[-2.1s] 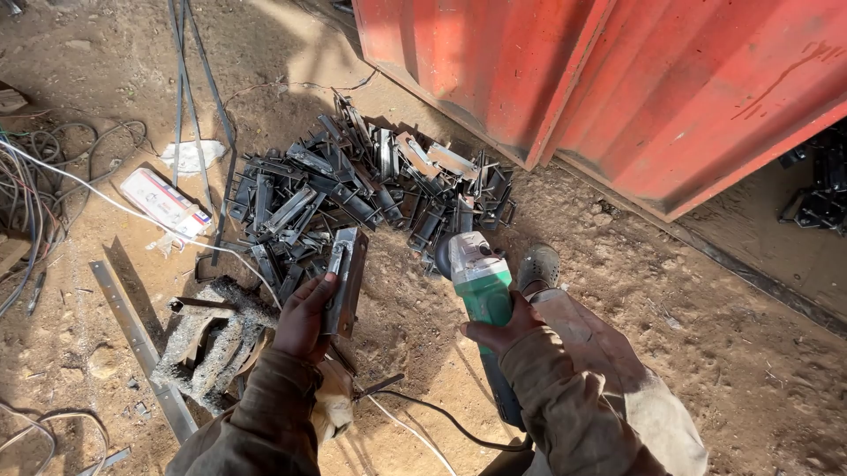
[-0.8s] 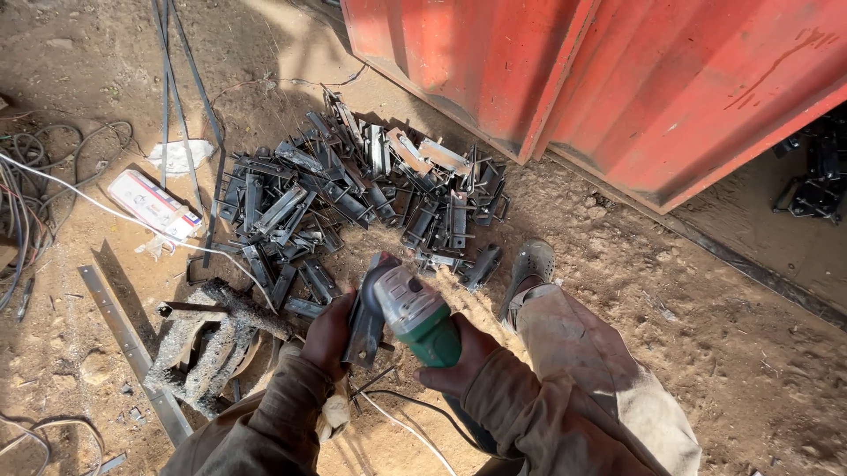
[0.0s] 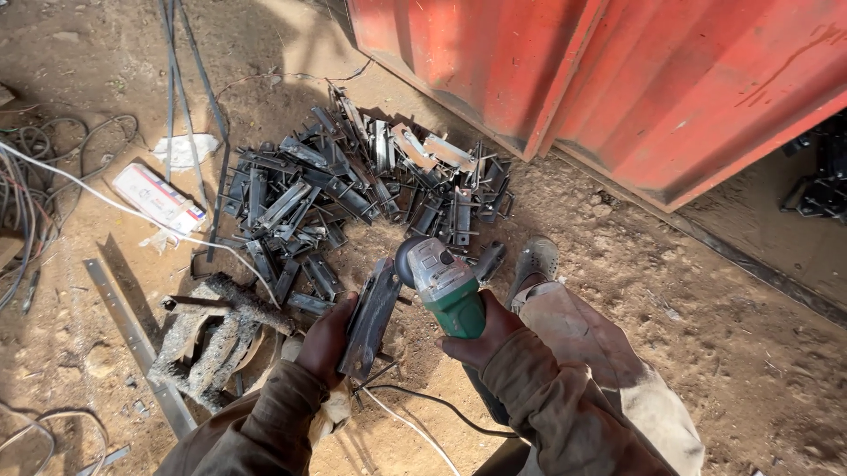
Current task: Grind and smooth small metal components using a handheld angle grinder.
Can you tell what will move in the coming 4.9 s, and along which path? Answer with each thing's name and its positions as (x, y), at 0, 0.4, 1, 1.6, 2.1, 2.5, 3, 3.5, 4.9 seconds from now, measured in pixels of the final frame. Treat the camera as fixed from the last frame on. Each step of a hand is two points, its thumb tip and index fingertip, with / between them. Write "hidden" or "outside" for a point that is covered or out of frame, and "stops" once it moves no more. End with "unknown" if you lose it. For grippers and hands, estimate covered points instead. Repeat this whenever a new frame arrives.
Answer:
green and silver angle grinder: (458, 312) (449, 312) (450, 315) (447, 318) (448, 314) (474, 302) (456, 321) (460, 317) (450, 326)
steel angle bracket: (371, 319) (358, 317) (364, 313) (358, 307) (371, 311) (371, 306) (372, 308) (376, 311) (383, 316)
left hand: (349, 292)/(359, 317) (342, 299)/(365, 318) (348, 286)/(377, 311) (347, 317)/(341, 279) (358, 288)/(373, 305) (351, 278)/(349, 314) (354, 283)/(353, 320) (357, 286)/(361, 323) (368, 313)/(386, 320)
right hand: (436, 340)/(462, 308) (438, 344)/(460, 306) (439, 347)/(461, 309) (438, 351)/(460, 317) (426, 346)/(449, 305) (448, 326)/(473, 300) (431, 351)/(457, 318) (435, 347)/(461, 314) (434, 359)/(461, 319)

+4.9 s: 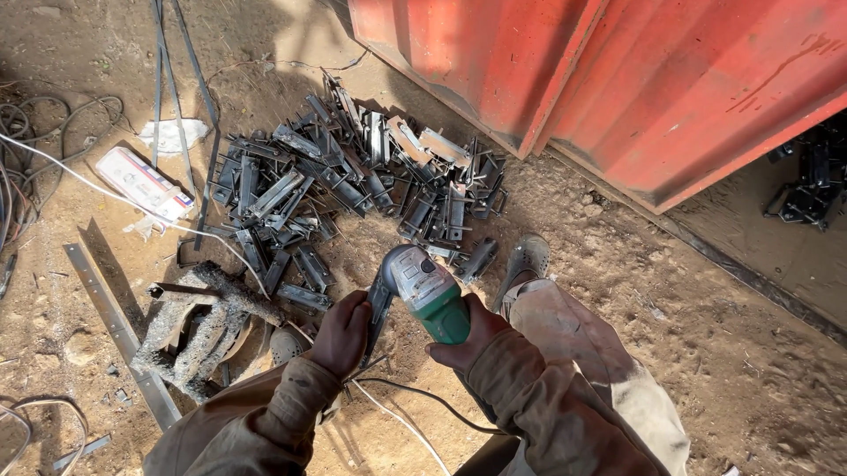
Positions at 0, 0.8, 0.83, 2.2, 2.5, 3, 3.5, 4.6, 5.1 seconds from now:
steel angle bracket: (377, 307) (381, 309) (381, 309) (340, 270) (330, 263) (346, 276) (355, 275) (361, 272) (353, 273)
left hand: (363, 303)/(380, 310) (366, 305)/(381, 318) (367, 306)/(381, 318) (343, 274)/(350, 277) (329, 265)/(338, 264) (343, 273)/(351, 279) (352, 262)/(355, 283) (339, 268)/(365, 278) (331, 264)/(356, 272)
right hand: (428, 349)/(455, 311) (430, 348)/(456, 313) (428, 349)/(455, 314) (420, 357)/(443, 324) (417, 360)/(441, 321) (421, 360)/(448, 319) (426, 351)/(454, 315) (414, 355)/(444, 320) (410, 360)/(437, 325)

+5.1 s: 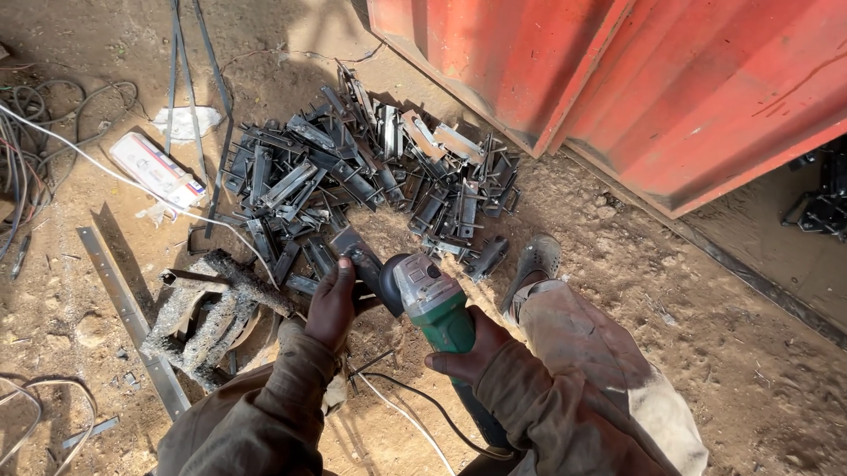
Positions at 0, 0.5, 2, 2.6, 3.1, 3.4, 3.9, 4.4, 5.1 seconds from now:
green and silver angle grinder: (447, 325) (443, 330) (473, 305) (467, 313) (472, 310) (466, 307) stops
steel angle bracket: (367, 268) (368, 274) (406, 290) (404, 299) (402, 295) (407, 297) (403, 296) (398, 293) (394, 289)
left hand: (345, 258)/(370, 267) (342, 262)/(368, 269) (401, 330)/(405, 298) (399, 338)/(407, 306) (389, 335)/(399, 304) (392, 342)/(404, 310) (391, 342)/(403, 311) (391, 330)/(400, 300) (388, 325)/(395, 295)
right hand: (423, 358)/(450, 323) (419, 363)/(446, 326) (453, 336)/(485, 297) (454, 346)/(481, 304) (456, 342)/(485, 302) (451, 340)/(478, 302) (453, 342)/(482, 306) stops

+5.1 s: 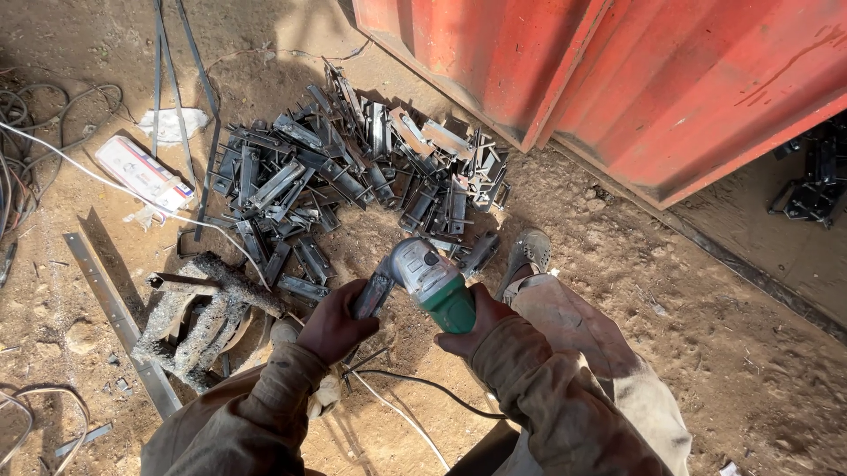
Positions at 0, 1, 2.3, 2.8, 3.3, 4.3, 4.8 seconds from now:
green and silver angle grinder: (450, 305) (444, 309) (448, 308) (435, 322) (425, 336) (430, 334) (444, 314)
steel angle bracket: (379, 286) (367, 295) (365, 301) (356, 291) (340, 273) (343, 274) (331, 262)
left hand: (374, 322)/(381, 291) (343, 262)/(369, 275) (338, 261)/(364, 276) (320, 256)/(357, 270) (292, 249)/(334, 253) (295, 248)/(336, 252) (326, 255)/(328, 256)
right hand: (435, 339)/(463, 304) (424, 341)/(453, 301) (430, 339)/(456, 298) (418, 355)/(442, 308) (410, 371)/(428, 326) (416, 368)/(434, 321) (426, 346)/(443, 309)

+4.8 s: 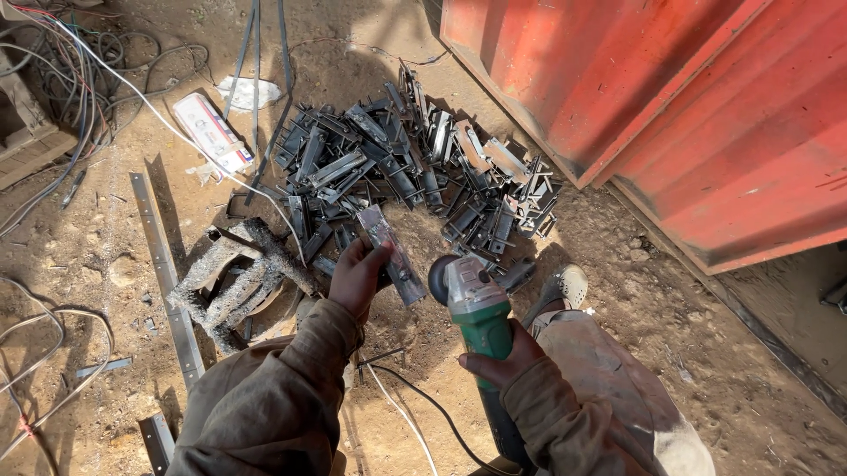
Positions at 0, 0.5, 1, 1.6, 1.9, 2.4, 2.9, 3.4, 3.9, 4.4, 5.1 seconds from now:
green and silver angle grinder: (486, 329) (481, 332) (485, 329) (479, 331) (480, 331) (476, 337) (479, 335) (487, 333) (473, 341) (475, 339) (481, 336)
left hand: (390, 246)/(389, 248) (397, 253)/(396, 258) (386, 238)/(384, 259) (384, 240)/(384, 240) (388, 236)/(395, 241) (354, 229)/(379, 237) (356, 230)/(380, 241) (350, 229)/(378, 234) (351, 229)/(375, 230) (346, 229)/(377, 233) (362, 233)/(385, 240)
right hand: (465, 356)/(484, 324) (461, 360)/(488, 330) (464, 357)/(489, 323) (459, 361)/(484, 332) (461, 359)/(488, 325) (458, 366)/(482, 331) (460, 364)/(485, 330) (465, 359)/(487, 324) (456, 369)/(470, 329) (460, 367)/(466, 324) (462, 363)/(485, 330)

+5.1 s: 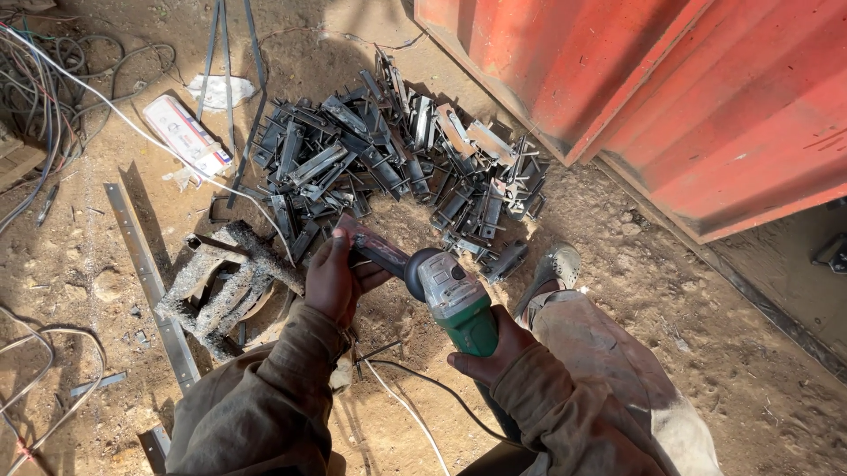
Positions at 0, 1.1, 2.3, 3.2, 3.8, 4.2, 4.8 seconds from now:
steel angle bracket: (379, 250) (387, 266) (374, 250) stops
left hand: (340, 231)/(366, 237) (363, 244)/(373, 257) (347, 235)/(362, 239) (348, 234)/(359, 239) (343, 231)/(356, 223) (346, 233)/(361, 225) (349, 234)/(363, 226)

